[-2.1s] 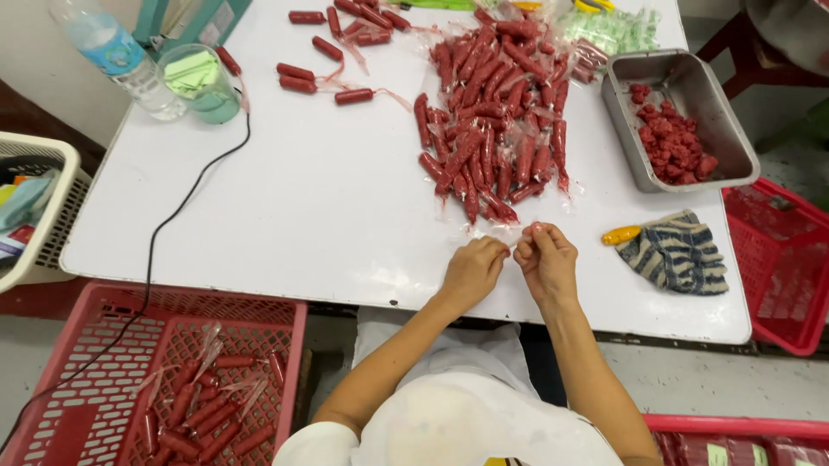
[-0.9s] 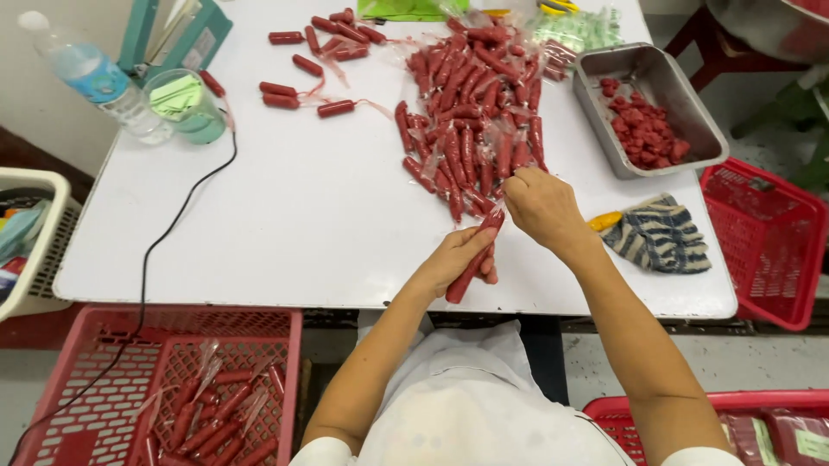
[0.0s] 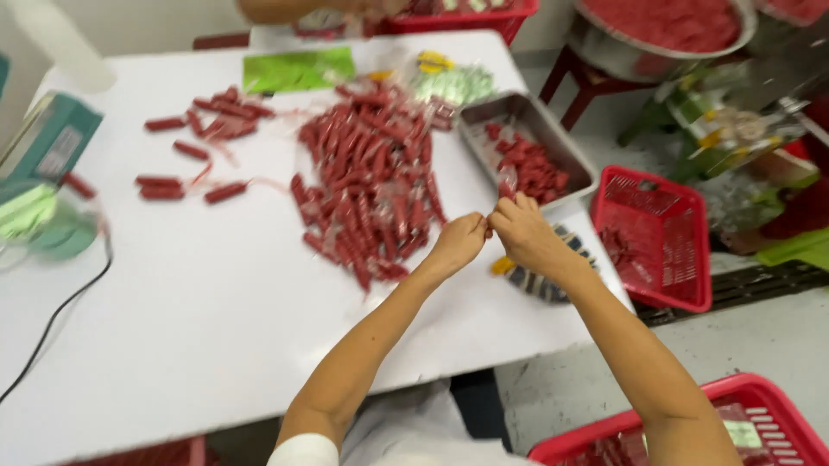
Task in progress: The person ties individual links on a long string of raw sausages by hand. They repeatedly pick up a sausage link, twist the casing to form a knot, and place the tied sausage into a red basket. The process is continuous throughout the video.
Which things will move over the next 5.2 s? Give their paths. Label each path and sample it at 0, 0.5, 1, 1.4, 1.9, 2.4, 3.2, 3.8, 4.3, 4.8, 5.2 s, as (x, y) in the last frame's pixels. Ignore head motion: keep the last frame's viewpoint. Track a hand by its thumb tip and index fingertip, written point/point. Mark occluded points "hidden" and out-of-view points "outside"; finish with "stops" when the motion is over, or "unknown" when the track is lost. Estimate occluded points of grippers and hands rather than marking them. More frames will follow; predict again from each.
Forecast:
red sausage in clear casing: (490, 225) (498, 223) (445, 252) (402, 364) (408, 349) (378, 360) (381, 347) (369, 324) (393, 326) (162, 437) hidden
left hand: (483, 222)/(485, 239) (515, 196)/(514, 204) (460, 237)/(463, 239) (382, 333)/(379, 330) (402, 331)/(403, 326) (371, 335)/(367, 337) (390, 335)/(384, 347) (384, 317)/(378, 322) (395, 330)/(399, 320) (197, 415)/(193, 409) (347, 311)/(354, 300)
right hand: (493, 226)/(496, 230) (535, 174)/(533, 175) (489, 197)/(474, 173) (403, 328)/(388, 319) (415, 326)/(410, 329) (379, 334)/(373, 330) (389, 317)/(391, 330) (394, 323)/(392, 321) (408, 315)/(403, 321) (364, 218)/(380, 195) (379, 288)/(382, 277)

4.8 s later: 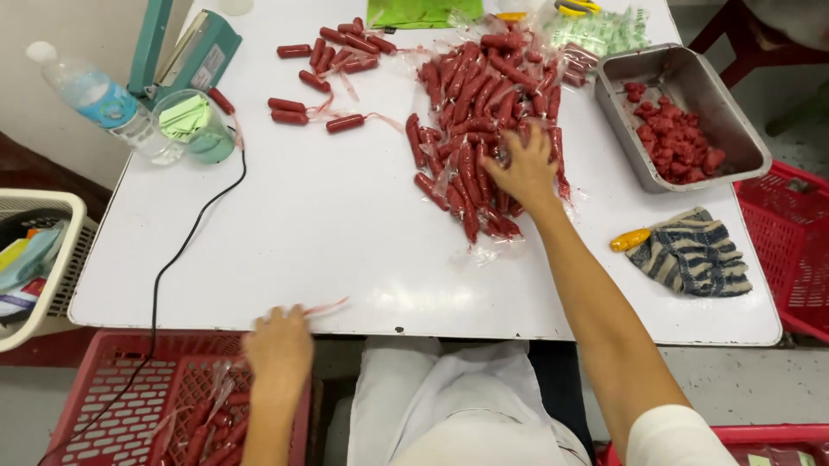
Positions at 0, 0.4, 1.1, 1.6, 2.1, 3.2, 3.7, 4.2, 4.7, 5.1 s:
red sausage in clear casing: hidden (467, 240) (462, 262) (472, 255) (541, 259) (588, 217) (478, 248) (464, 305) (472, 280) (460, 275)
left hand: (306, 319)/(303, 313) (447, 254)/(454, 245) (458, 239)/(447, 236) (484, 262)/(481, 249) (553, 241)/(564, 243) (617, 175)/(605, 189) (489, 235)/(495, 244) (461, 295)/(458, 293) (478, 283)/(480, 273) (464, 259)/(460, 261)
right hand: (479, 164)/(499, 142) (479, 239)/(483, 228) (474, 267)/(461, 242) (500, 232)/(483, 227) (592, 242)/(578, 208) (684, 111)/(690, 118) (533, 181)/(520, 162) (477, 271)/(477, 278) (496, 282)/(493, 287) (473, 255)/(467, 262)

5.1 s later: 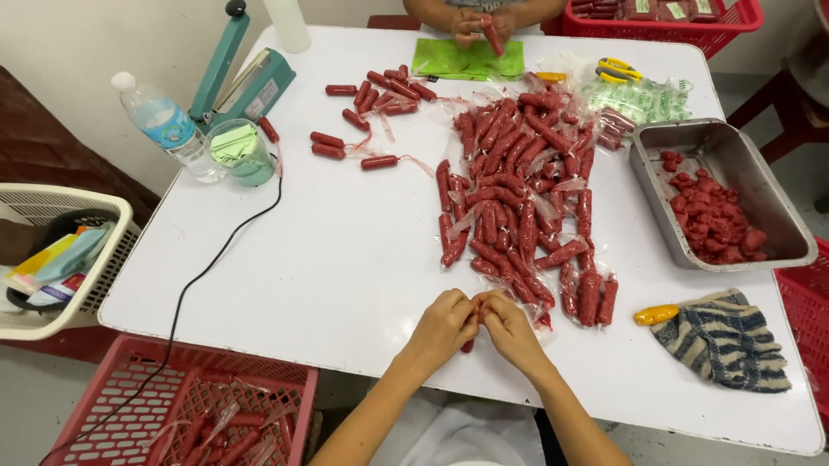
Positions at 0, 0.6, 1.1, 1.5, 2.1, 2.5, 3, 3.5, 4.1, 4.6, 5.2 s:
red sausage in clear casing: (470, 330) (507, 356) (469, 340) (514, 347) (349, 356) hidden hidden hidden hidden hidden hidden
red sausage in clear casing: hidden hidden hidden hidden (512, 276) (497, 307) (517, 331) (494, 299) (586, 314) (550, 306) (457, 315)
left hand: (477, 314)/(472, 315) (508, 334)/(504, 335) (457, 325)/(463, 323) (528, 351)/(521, 354) (366, 356)/(368, 357) (510, 316)/(503, 296) (532, 309)/(537, 328) (495, 300)/(497, 303) (595, 304)/(592, 321) (576, 280)/(568, 289) (476, 341)/(479, 341)
right hand: (486, 311)/(479, 317) (515, 337)/(512, 333) (480, 330)/(471, 326) (524, 326)/(517, 325) (501, 285)/(515, 290) (526, 295)/(524, 290) (583, 281)/(574, 268) (506, 303)/(512, 300) (597, 308)/(612, 313) (664, 237)/(669, 238) (505, 337)/(500, 337)

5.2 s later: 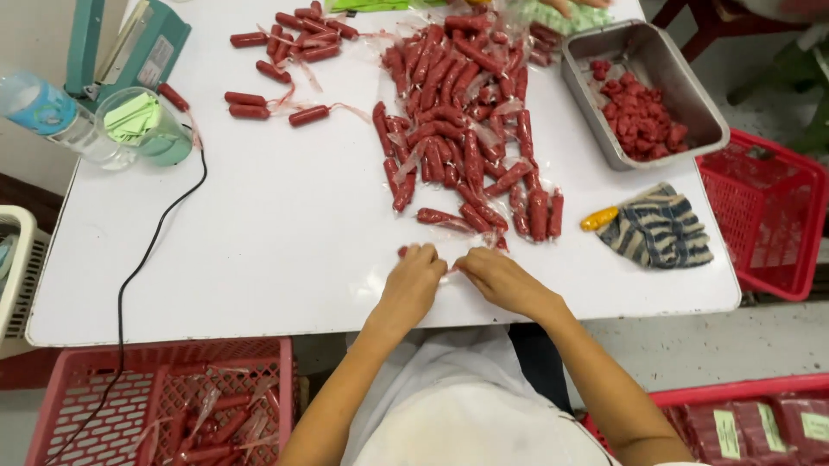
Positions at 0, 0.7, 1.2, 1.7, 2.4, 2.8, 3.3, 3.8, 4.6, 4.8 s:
red sausage in clear casing: (417, 258) (471, 299) (482, 285) (453, 279) (541, 285) (590, 258) (562, 238) (535, 264) (341, 322) hidden
blue and beige striped cloth: (657, 229) (657, 229) (657, 229) (657, 229) (657, 229) (665, 220) (648, 243) (646, 261) (633, 243) (616, 256)
left hand: (440, 279)/(443, 278) (469, 281)/(467, 276) (482, 269)/(480, 271) (453, 265)/(452, 268) (541, 276)/(543, 274) (616, 254)/(616, 254) (583, 233)/(580, 236) (552, 264)/(553, 266) (365, 322)/(359, 327) (354, 309)/(355, 299)
right hand: (466, 269)/(462, 270) (482, 277)/(483, 286) (494, 264)/(490, 256) (464, 265)/(456, 258) (541, 271)/(537, 264) (657, 227)/(664, 229) (670, 245)/(668, 244) (573, 271)/(571, 262) (619, 231)/(633, 212) (603, 240)/(611, 234)

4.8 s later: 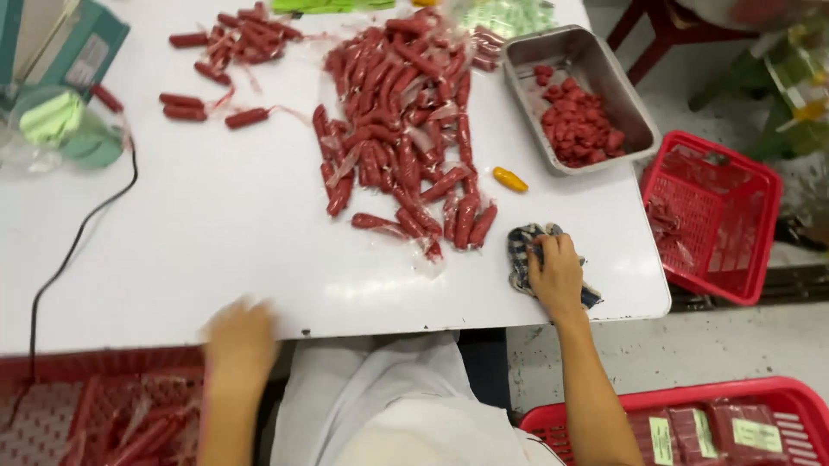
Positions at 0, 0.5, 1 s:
red sausage in clear casing: (465, 221) (464, 227) (381, 263)
left hand: (275, 315)/(278, 305) (467, 225)/(462, 216) (397, 264)/(392, 258)
right hand: (534, 246)/(542, 240) (571, 244)/(577, 238) (412, 249)/(402, 235)

